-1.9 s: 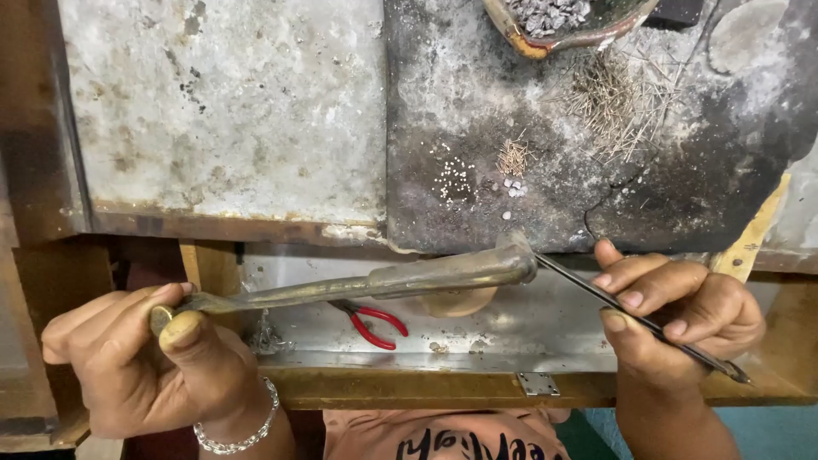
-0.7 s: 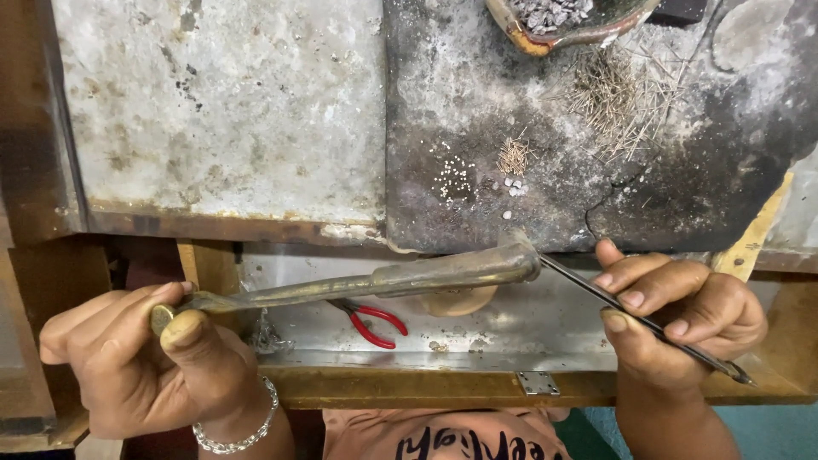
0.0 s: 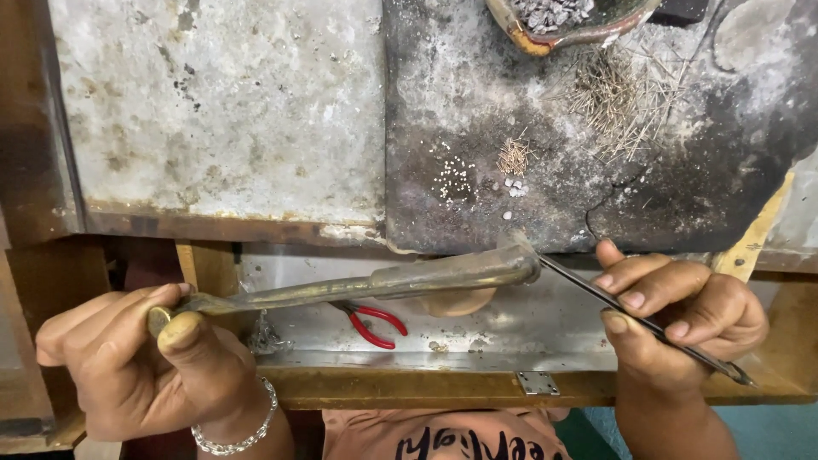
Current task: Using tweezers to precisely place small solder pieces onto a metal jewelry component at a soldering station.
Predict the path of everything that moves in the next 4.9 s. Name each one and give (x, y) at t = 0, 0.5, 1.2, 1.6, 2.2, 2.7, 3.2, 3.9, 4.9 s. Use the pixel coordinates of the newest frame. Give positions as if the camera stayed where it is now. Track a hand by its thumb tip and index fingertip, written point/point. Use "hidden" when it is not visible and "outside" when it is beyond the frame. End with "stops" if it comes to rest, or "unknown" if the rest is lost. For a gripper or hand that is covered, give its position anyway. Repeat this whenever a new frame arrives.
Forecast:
brass soldering torch: (357, 287) (357, 290) (323, 287) (324, 286) (323, 287) (315, 280) (310, 268) (315, 275) (355, 309)
long steel tweezers: (643, 319) (642, 320) (634, 314) (635, 315) (632, 317) (707, 291) (714, 268) (726, 305) (662, 294)
thin metal pin: hidden hidden hidden hidden hidden hidden (586, 159) hidden (518, 230)
left hand: (180, 315)/(172, 299) (180, 317)/(171, 303) (146, 330)/(140, 302) (148, 332)/(144, 300) (152, 328)/(144, 304) (134, 328)/(149, 299) (138, 318)/(146, 297) (140, 318)/(147, 298) (182, 338)/(178, 309)
right hand: (613, 320)/(673, 332) (614, 321)/(674, 335) (617, 321)/(672, 330) (617, 321)/(675, 332) (617, 323)/(673, 333) (690, 292)/(755, 298) (698, 253)/(755, 275) (699, 296)/(764, 309) (641, 292)/(701, 296)

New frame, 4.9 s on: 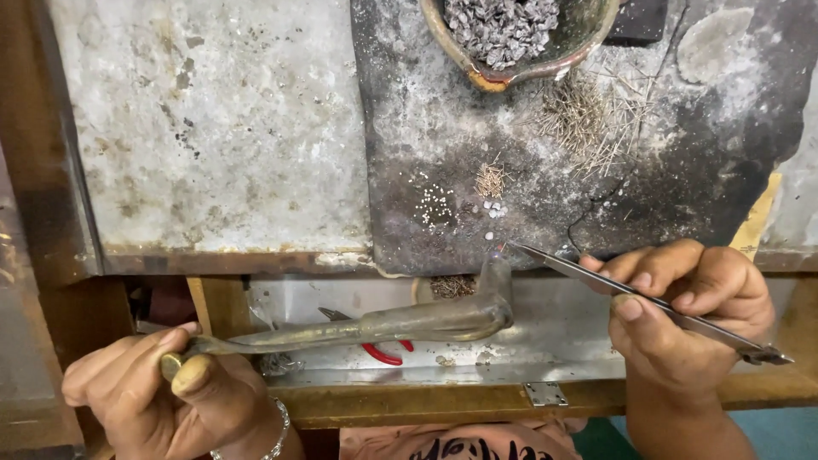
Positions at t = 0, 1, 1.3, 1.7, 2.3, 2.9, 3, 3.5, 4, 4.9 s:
brass soldering torch: (348, 332) (349, 336) (347, 341) (351, 331) (350, 332) (351, 330) (351, 331) (350, 331) (346, 328) (307, 297)
long steel tweezers: (649, 303) (644, 304) (646, 304) (647, 305) (647, 306) (647, 305) (647, 305) (646, 304) (647, 304) (615, 341)
tiny metal disc: (496, 253) (496, 253) (496, 253) (496, 253) (496, 253) (496, 253) (496, 253) (496, 253) (487, 270) (471, 300)
thin metal pin: (505, 245) (504, 247) (504, 246) (506, 249) (506, 250) (507, 248) (507, 248) (505, 247) (507, 247) (476, 298)
left hand: (184, 371)/(183, 342) (179, 370)/(174, 344) (177, 370)/(171, 343) (182, 367)/(175, 343) (178, 364)/(175, 341) (180, 363)/(175, 341) (180, 361)/(176, 341) (180, 361)/(176, 337) (175, 361)/(167, 341) (143, 356)/(151, 336)
right hand: (628, 301)/(688, 304) (623, 303)/(680, 304) (624, 305)/(679, 306) (625, 307)/(677, 309) (622, 307)/(676, 311) (625, 304)/(679, 312) (623, 307)/(678, 311) (624, 306)/(676, 312) (625, 305)/(679, 311) (577, 351)/(625, 344)

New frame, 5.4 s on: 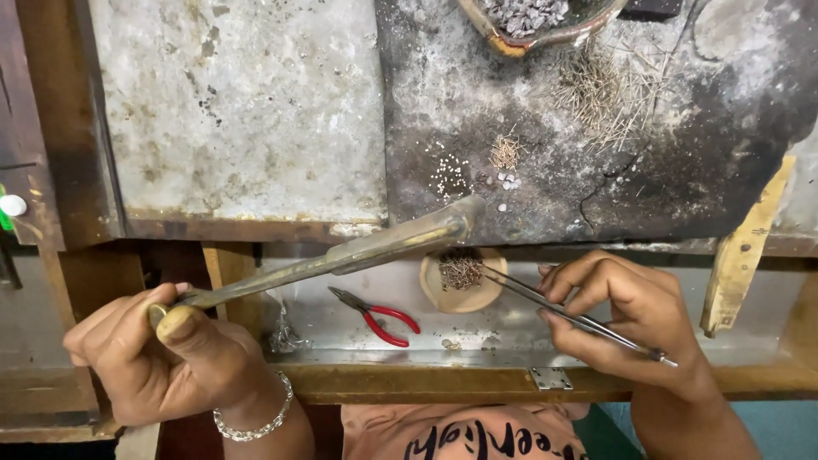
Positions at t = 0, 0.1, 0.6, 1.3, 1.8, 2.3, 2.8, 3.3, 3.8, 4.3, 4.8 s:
brass soldering torch: (325, 263) (326, 264) (325, 264) (327, 267) (328, 267) (321, 259) (312, 256) (308, 256) (306, 258) (333, 270) (334, 267)
long steel tweezers: (578, 319) (575, 318) (673, 324) (648, 257) (670, 299) (654, 359) (453, 334) (439, 340) (469, 362) (630, 350) (624, 347)
left hand: (174, 318)/(170, 295) (177, 315)/(173, 294) (175, 316)/(172, 293) (173, 317)/(172, 295) (180, 316)/(177, 296) (170, 313)/(169, 294) (154, 320)/(157, 300) (145, 330)/(147, 303) (143, 331)/(148, 305) (182, 311)/(174, 296) (186, 308)/(177, 294)
right hand: (544, 322)/(571, 317) (544, 323)/(566, 318) (641, 340)/(694, 322) (617, 260)/(677, 270) (634, 291)/(695, 316) (596, 357)/(657, 356) (432, 335)/(463, 339) (420, 333)/(446, 347) (437, 356)/(468, 367) (594, 344)/(647, 362) (597, 339)/(654, 377)

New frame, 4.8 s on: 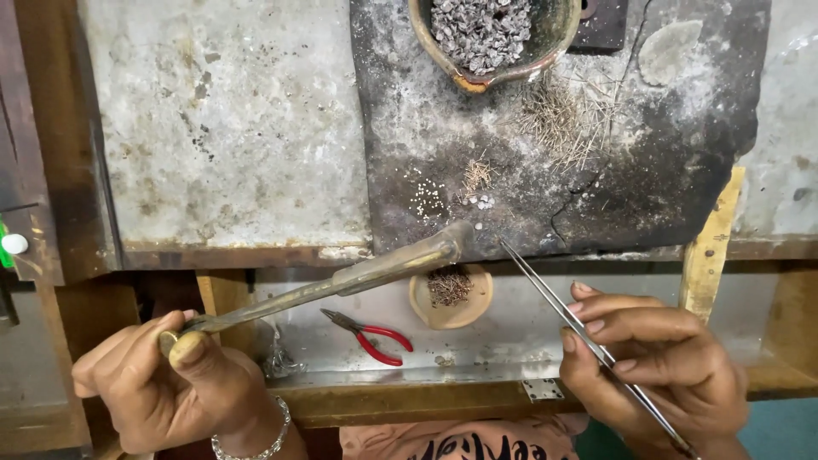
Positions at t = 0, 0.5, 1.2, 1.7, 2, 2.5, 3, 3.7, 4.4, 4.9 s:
brass soldering torch: (325, 287) (324, 288) (338, 282) (343, 297) (347, 304) (351, 300) (352, 303) (342, 309) (347, 303) (345, 303)
long steel tweezers: (601, 351) (592, 353) (607, 350) (603, 303) (600, 302) (602, 305) (603, 300) (594, 303) stops
left hand: (183, 333)/(174, 320) (179, 334)/(174, 321) (203, 328)/(194, 319) (198, 337)/(189, 323) (198, 345)/(191, 324) (204, 340)/(195, 321) (206, 337)/(195, 322) (194, 345)/(189, 325) (201, 341)/(193, 321) (199, 338)/(195, 318)
right hand: (576, 346)/(630, 378) (563, 350)/(611, 386) (581, 374)/(643, 374) (588, 312)/(633, 324) (587, 310)/(631, 320) (585, 313)/(634, 322) (589, 307)/(643, 318) (581, 315)/(628, 322) (580, 312)/(627, 321) (577, 314)/(621, 321)

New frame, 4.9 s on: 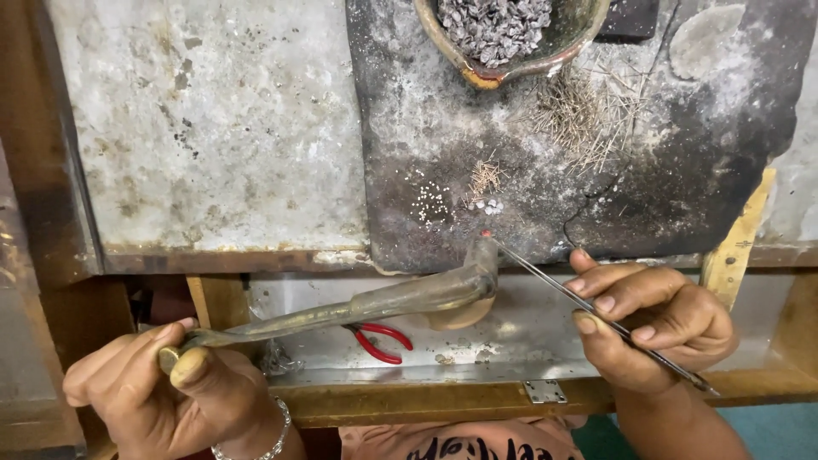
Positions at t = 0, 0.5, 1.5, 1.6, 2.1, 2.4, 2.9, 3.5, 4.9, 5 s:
brass soldering torch: (340, 313) (341, 312) (342, 311) (342, 311) (342, 312) (342, 312) (336, 316) (311, 316) (310, 305) (308, 305)
long steel tweezers: (605, 317) (606, 316) (606, 318) (606, 317) (606, 317) (606, 318) (606, 317) (604, 316) (676, 305) (700, 290)
left hand: (180, 359)/(179, 332) (181, 362)/(178, 335) (182, 359)/(175, 335) (184, 359)/(177, 335) (182, 362)/(173, 336) (182, 359)/(173, 337) (173, 367)/(173, 339) (146, 370)/(156, 343) stops
right hand: (587, 328)/(636, 339) (587, 326)/(641, 340) (588, 327)/(640, 338) (588, 328)/(639, 338) (588, 325)/(645, 341) (587, 325)/(640, 341) (588, 326)/(639, 339) (588, 327)/(641, 339) (660, 305)/(720, 319) (679, 286)/(744, 308)

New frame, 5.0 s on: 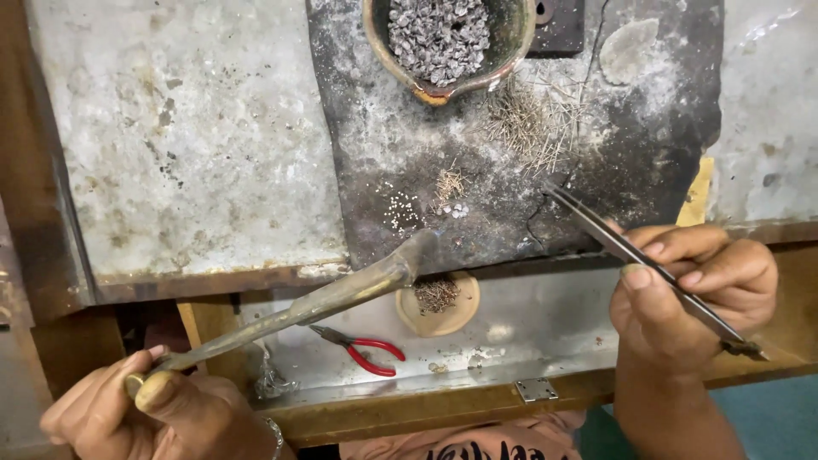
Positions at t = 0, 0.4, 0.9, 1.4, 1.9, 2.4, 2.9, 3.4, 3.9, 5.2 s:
brass soldering torch: (291, 314) (290, 312) (292, 308) (292, 305) (289, 309) (290, 304) (290, 306) (290, 304) (305, 313) (326, 328)
long steel tweezers: (653, 271) (672, 254) (682, 228) (680, 225) (680, 227) (679, 228) (674, 239) (675, 246) (602, 278) (589, 286)
left hand: (139, 383)/(142, 359) (140, 384)/(136, 350) (145, 381)/(142, 350) (147, 377)/(145, 348) (151, 367)/(159, 342) (145, 373)/(143, 348) (143, 370)/(141, 345) (145, 374)/(144, 349) (158, 365)/(160, 350) (163, 381)/(164, 358)
right hand: (635, 269)/(693, 283) (654, 243)/(703, 255) (666, 216)/(721, 221) (661, 209)/(720, 217) (659, 207)/(721, 211) (659, 207)/(722, 214) (658, 218)/(721, 229) (651, 227)/(720, 239) (585, 283)/(643, 282) (574, 291)/(628, 297)

